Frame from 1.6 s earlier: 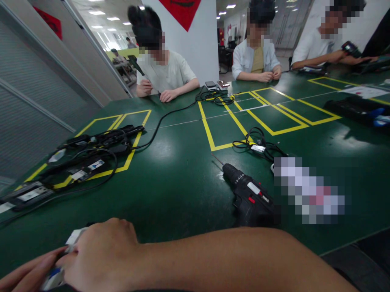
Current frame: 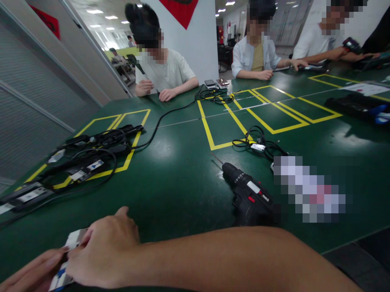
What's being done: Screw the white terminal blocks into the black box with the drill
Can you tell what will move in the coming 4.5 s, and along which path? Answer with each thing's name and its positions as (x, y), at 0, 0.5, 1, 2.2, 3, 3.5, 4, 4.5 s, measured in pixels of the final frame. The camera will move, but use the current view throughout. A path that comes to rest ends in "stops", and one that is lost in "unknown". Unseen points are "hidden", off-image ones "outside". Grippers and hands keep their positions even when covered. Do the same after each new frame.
black box with white terminal blocks: hidden hidden (136, 207) (198, 174) stops
black cordless drill: (250, 196) (250, 196) (250, 196) (250, 196) (249, 201) (269, 204) (295, 225) (292, 222)

